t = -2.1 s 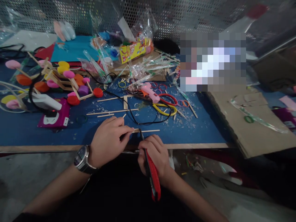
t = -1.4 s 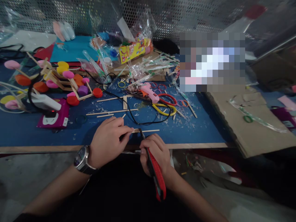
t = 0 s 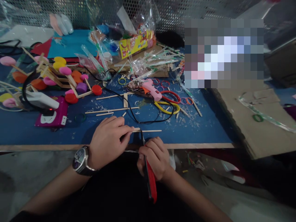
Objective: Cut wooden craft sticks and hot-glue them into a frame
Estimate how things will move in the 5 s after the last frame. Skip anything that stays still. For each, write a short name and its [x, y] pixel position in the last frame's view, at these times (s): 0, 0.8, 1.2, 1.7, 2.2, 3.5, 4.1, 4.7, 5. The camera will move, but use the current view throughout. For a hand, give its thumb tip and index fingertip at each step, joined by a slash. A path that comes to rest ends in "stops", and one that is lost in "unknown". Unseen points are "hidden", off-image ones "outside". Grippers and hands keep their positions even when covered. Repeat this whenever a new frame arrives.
red utility knife: [149, 173] [150, 173] [151, 173] [151, 172] [151, 171] [151, 182] [154, 173] [151, 170] [152, 171]
short flat craft stick: [135, 129] [134, 129] [126, 126] stops
left hand: [132, 130]/[131, 133] [129, 132]/[132, 128] [118, 129]/[121, 117] [132, 144]/[139, 130] [134, 141]/[139, 129] [135, 145]/[139, 130] stops
right hand: [142, 152]/[139, 157] [142, 151]/[140, 156] [142, 151]/[140, 156] [142, 151]/[140, 156] [142, 151]/[140, 156] [144, 160]/[141, 165] [143, 156]/[143, 153] [143, 153]/[140, 152] [143, 152]/[141, 152]

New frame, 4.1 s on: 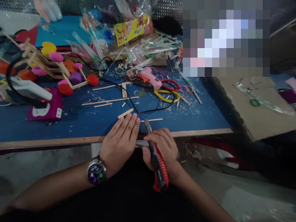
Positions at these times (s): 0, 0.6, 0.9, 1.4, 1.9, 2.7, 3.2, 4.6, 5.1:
red utility knife: [157, 160] [154, 158] [154, 158] [150, 159] [149, 155] [151, 160] [151, 155] [152, 160] [153, 162]
right hand: [144, 145]/[144, 141] [144, 142]/[141, 141] [144, 141]/[142, 140] [142, 142]/[140, 144] [142, 138]/[140, 141] [144, 145]/[141, 148] [143, 139]/[142, 143] [145, 145]/[143, 149] [145, 145]/[144, 149]

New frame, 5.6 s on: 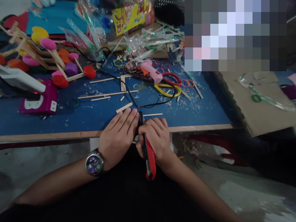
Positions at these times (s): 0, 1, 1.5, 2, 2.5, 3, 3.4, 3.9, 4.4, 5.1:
red utility knife: [148, 152] [205, 130] [191, 106] [167, 99] [179, 89] hidden hidden hidden [183, 69] [183, 69]
long thin wooden stick: [146, 115] [145, 116] [158, 114] [152, 52] [140, 60] [140, 76] [138, 84] [150, 81] [155, 83] [156, 83]
left hand: [134, 128]/[140, 114] [134, 118]/[137, 115] [141, 107]/[140, 111] [130, 59]/[130, 60] [126, 66]/[126, 74] [129, 79]/[130, 84] [130, 85]/[128, 96] [133, 84]/[132, 94] [140, 93]/[142, 102] [141, 92]/[142, 105]
right hand: [141, 134]/[140, 138] [193, 117]/[193, 110] [203, 106]/[196, 100] [184, 96]/[178, 96] [193, 79]/[187, 76] [146, 74]/[144, 76] [141, 83]/[139, 90] [152, 76]/[142, 89] [146, 66]/[157, 95] [143, 70]/[154, 95]

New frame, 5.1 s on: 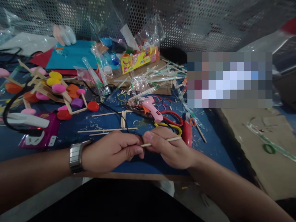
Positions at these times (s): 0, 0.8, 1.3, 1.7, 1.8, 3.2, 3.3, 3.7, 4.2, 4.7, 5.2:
long thin wooden stick: [157, 142] [159, 144] [159, 145] [159, 145] [159, 145] [159, 149] [156, 141] [150, 138] [153, 138] [151, 131] [142, 142]
left hand: [142, 147]/[141, 158] [143, 150]/[138, 163] [144, 151]/[137, 164] [144, 152]/[140, 167] [144, 152]/[141, 165] [140, 148]/[135, 155] [138, 146]/[138, 149] [137, 144]/[137, 146] [137, 145]/[135, 148] [135, 139]/[132, 146] [135, 143]/[134, 150]
right hand: [145, 133]/[154, 156] [146, 135]/[159, 157] [146, 135]/[158, 158] [146, 135]/[157, 160] [146, 134]/[155, 160] [139, 157]/[152, 161] [139, 161]/[146, 152] [143, 145]/[143, 144] [143, 149]/[147, 139] [149, 134]/[151, 129] [150, 139]/[138, 140]

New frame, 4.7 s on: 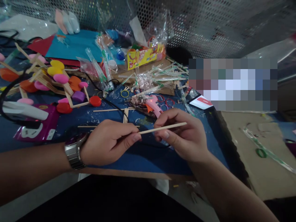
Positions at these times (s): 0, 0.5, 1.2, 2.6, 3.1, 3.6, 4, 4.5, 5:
long thin wooden stick: [159, 129] [149, 140] [145, 137] [150, 151] [170, 146] [157, 135] [155, 132] stops
short thin wooden stick piece: hidden hidden hidden hidden [142, 140] [139, 130] [135, 118] [139, 129] [138, 131]
red and yellow scissors: [165, 120] [165, 120] [165, 120] [165, 120] [165, 120] [165, 120] [165, 120] [163, 121] [185, 129]
left hand: [140, 136]/[135, 144] [140, 140]/[138, 147] [138, 138]/[133, 145] [139, 147]/[134, 154] [141, 143]/[143, 146] [136, 132]/[142, 135] [134, 121]/[141, 123] [136, 132]/[144, 133] [135, 133]/[145, 135]
right hand: [156, 132]/[158, 127] [156, 137]/[145, 138] [152, 138]/[150, 143] [151, 154]/[152, 157] [171, 148]/[159, 148] [157, 135]/[151, 129] [196, 124]/[189, 122] [173, 124]/[165, 117] [198, 137]/[193, 132]

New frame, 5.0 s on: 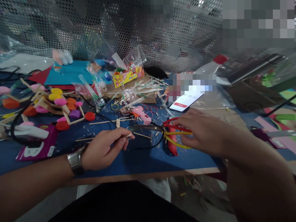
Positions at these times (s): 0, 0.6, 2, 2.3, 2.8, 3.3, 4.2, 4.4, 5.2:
short thin wooden stick piece: [128, 136] [119, 123] [118, 129] [125, 130] [123, 128] [120, 128] [127, 132] stops
red and yellow scissors: [164, 129] [220, 137] [144, 132] [144, 131] [145, 131] [145, 131] [146, 133] stops
left hand: [125, 138]/[134, 139] [121, 126]/[125, 127] [122, 128]/[123, 139] [122, 130]/[128, 135] [121, 129]/[124, 138] [121, 129]/[123, 139] [122, 133]/[128, 142] [122, 134]/[129, 141] [122, 134]/[126, 142]
right hand: [178, 135]/[174, 132] [202, 139]/[201, 129] [148, 143]/[136, 126] [151, 137]/[139, 125] [149, 143]/[137, 127] [150, 142]/[137, 127] [150, 145]/[137, 128] stops

